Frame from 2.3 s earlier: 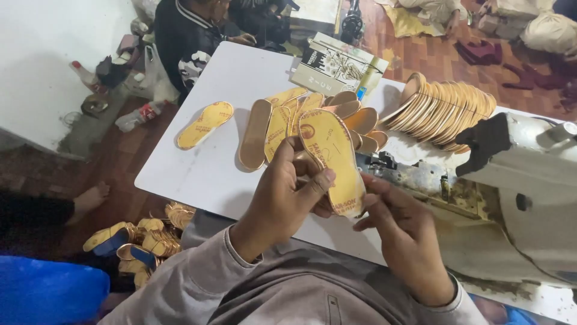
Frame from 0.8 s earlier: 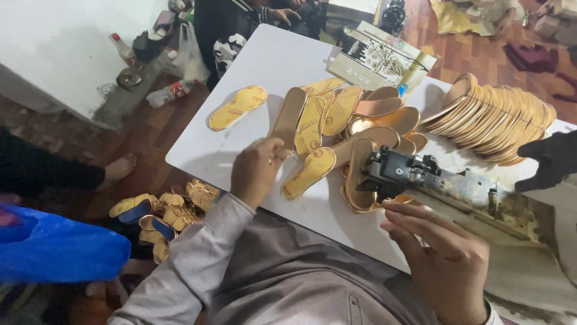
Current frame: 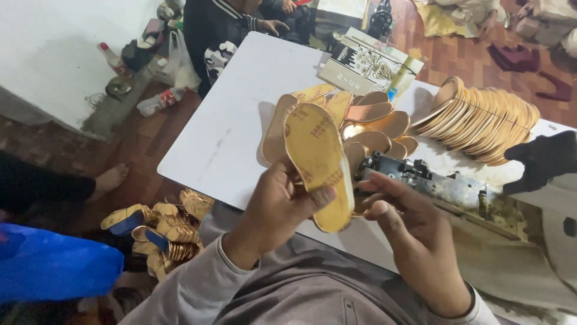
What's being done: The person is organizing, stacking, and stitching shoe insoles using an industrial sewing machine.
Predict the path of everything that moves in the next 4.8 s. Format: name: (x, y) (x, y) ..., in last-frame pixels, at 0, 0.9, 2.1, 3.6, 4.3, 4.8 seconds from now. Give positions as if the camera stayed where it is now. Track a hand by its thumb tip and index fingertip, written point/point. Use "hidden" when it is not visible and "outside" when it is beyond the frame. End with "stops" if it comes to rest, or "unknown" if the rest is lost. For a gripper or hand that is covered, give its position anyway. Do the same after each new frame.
yellow-backed gold insole: (303, 181) (303, 181) (303, 181) (303, 181) (309, 202) (303, 176)
yellow-backed gold insole: (318, 167) (360, 227) (339, 195) (255, 149) (238, 149) (238, 149)
left hand: (332, 193)/(326, 166) (369, 232)/(350, 176) (345, 185)/(324, 151) (262, 139)/(257, 134) (294, 189)/(294, 164) (289, 197)/(291, 192)
right hand: (378, 205)/(371, 177) (395, 229)/(369, 258) (371, 221)/(359, 242) (376, 227)/(364, 242) (345, 232)/(347, 224) (332, 233)/(329, 221)

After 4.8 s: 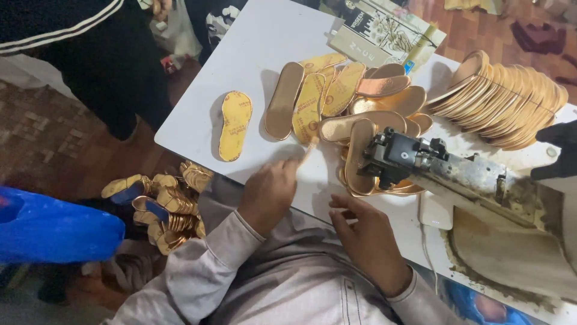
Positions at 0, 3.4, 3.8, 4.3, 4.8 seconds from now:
yellow-backed gold insole: (307, 152) (412, 148) (412, 152) (397, 161) (397, 120)
left hand: (291, 173)/(293, 168) (417, 139)/(419, 123) (422, 146)/(416, 145) (417, 134)/(408, 138) (416, 119)/(407, 114)

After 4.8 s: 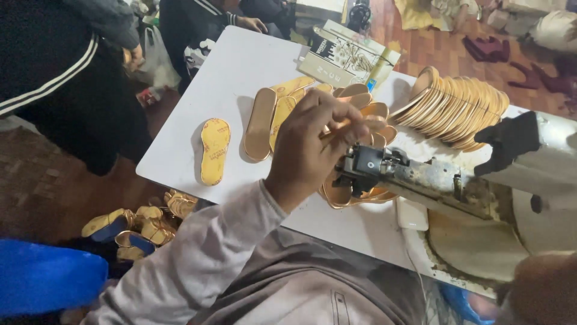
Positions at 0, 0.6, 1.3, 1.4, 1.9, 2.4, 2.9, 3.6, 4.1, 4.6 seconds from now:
yellow-backed gold insole: (341, 132) (296, 178) (291, 184) (285, 187) (293, 189) (297, 192) (222, 169) hidden hidden hidden
yellow-backed gold insole: (214, 151) (214, 151) (214, 151) (214, 151) (214, 151) (229, 153) (214, 170) hidden hidden hidden
small stack of gold insoles: hidden hidden hidden hidden hidden hidden hidden (235, 178) (219, 176) (227, 174)
left hand: (364, 129)/(357, 125) (312, 189)/(312, 198) (306, 196)/(301, 205) (297, 199)/(282, 212) (214, 170)/(221, 156) (224, 158)/(227, 138) (240, 188)/(243, 159) (253, 201)/(228, 151) (240, 186)/(232, 178) (241, 187)/(236, 189)
right hand: (561, 228)/(540, 220) (329, 201)/(324, 176) (338, 208)/(334, 209) (323, 217)/(316, 230) (313, 225)/(305, 246) (314, 226)/(307, 247) (261, 190)/(276, 206) (260, 172)/(254, 162) (256, 162)/(256, 159) (277, 150)/(284, 143)

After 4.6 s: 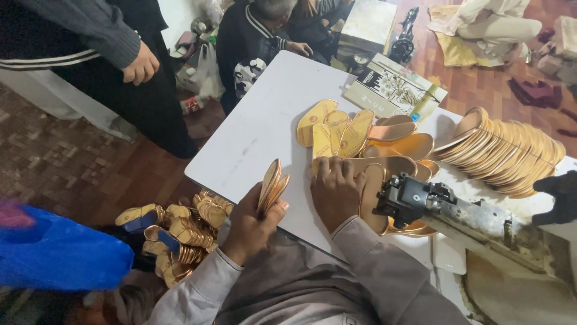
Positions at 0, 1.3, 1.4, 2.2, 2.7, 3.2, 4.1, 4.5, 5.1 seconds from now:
yellow printed insole: (322, 149) (316, 213) (311, 204) (311, 187) hidden hidden hidden hidden hidden
small stack of gold insoles: (271, 188) (292, 171) (298, 180) (302, 183) (303, 179) (303, 181) (304, 181) (302, 180) (306, 184)
left hand: (283, 201)/(277, 203) (307, 172)/(291, 178) (315, 184)/(295, 186) (308, 176)/(295, 173) (307, 172)/(296, 173) (307, 169)/(298, 174) (309, 167)/(298, 173) (304, 164)/(298, 176) (301, 170)/(299, 179)
right hand: (317, 171)/(325, 165) (334, 203)/(325, 201) (330, 184)/(323, 175) (294, 203)/(309, 180) (290, 201)/(295, 177) (301, 195)/(292, 197) (301, 196)/(294, 211) (290, 198)/(293, 192) (305, 197)/(313, 187)

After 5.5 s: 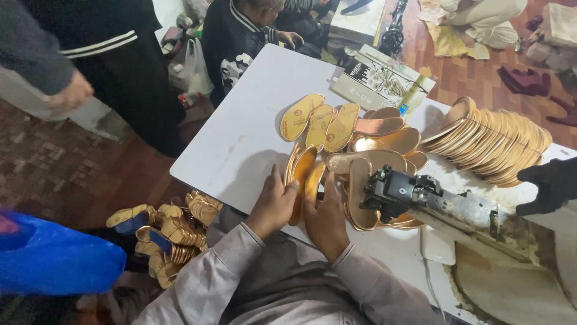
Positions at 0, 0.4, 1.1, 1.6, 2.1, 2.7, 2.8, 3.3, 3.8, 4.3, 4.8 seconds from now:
tan insole with gold trim: (361, 193) (361, 193) (361, 193) (361, 193) (361, 193) (361, 193) (361, 193) (356, 188) (285, 217) hidden hidden
tan insole with gold trim: (366, 161) (366, 161) (366, 161) (366, 161) (366, 161) (366, 161) (366, 161) (366, 161) (366, 161) (361, 161) (270, 182)
small stack of gold insoles: (304, 182) (304, 181) (294, 179) (295, 179) (292, 178) (286, 177) (284, 176) (279, 179) (281, 172) (282, 166) (256, 158)
left hand: (294, 178)/(274, 165) (301, 187)/(299, 178) (298, 175)/(283, 175) (294, 170)/(280, 164) (285, 168)/(278, 169) (298, 172)/(275, 155) (298, 172)/(276, 154) (274, 191)/(277, 164) (276, 178)/(277, 156) (270, 183)/(275, 150) (255, 176)/(245, 135)
right hand: (308, 193)/(330, 168) (303, 198)/(323, 169) (293, 204)/(302, 174) (293, 202)/(305, 172) (305, 201)/(309, 170) (289, 197)/(291, 179) (288, 195)/(286, 178) (348, 213)/(354, 192) (305, 208)/(304, 201) (315, 174)/(328, 152) (278, 206)/(276, 197)

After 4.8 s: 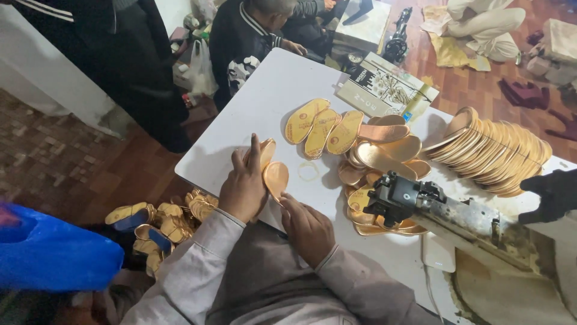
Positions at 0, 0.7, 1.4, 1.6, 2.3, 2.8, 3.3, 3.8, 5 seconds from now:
yellow printed insole: (343, 133) (343, 133) (343, 133) (343, 133) (343, 133) (343, 133) (343, 133) (339, 136) (272, 166)
rose-gold insole: (383, 132) (383, 132) (383, 132) (383, 132) (384, 135) (378, 134) (286, 182) (276, 164) hidden
gold insole: (353, 172) (348, 173) (343, 175) (304, 178) hidden hidden hidden hidden hidden
small stack of gold insoles: (262, 161) (267, 154) (267, 156) (268, 157) (273, 155) (270, 154) (261, 154) (269, 160) (265, 156)
left hand: (260, 178)/(252, 137) (261, 175)/(252, 137) (261, 177)/(256, 138) (264, 175)/(252, 141) (270, 175)/(257, 140) (266, 172)/(253, 138) (265, 166)/(242, 137) (268, 182)/(249, 142) (273, 167)/(250, 136)
right hand: (283, 209)/(282, 199) (335, 175)/(344, 151) (338, 182)/(339, 167) (300, 185)/(312, 181) (358, 156)/(362, 151) (358, 156)/(390, 147) (292, 189)/(297, 176) (315, 158)/(322, 152) (275, 173)/(277, 164)

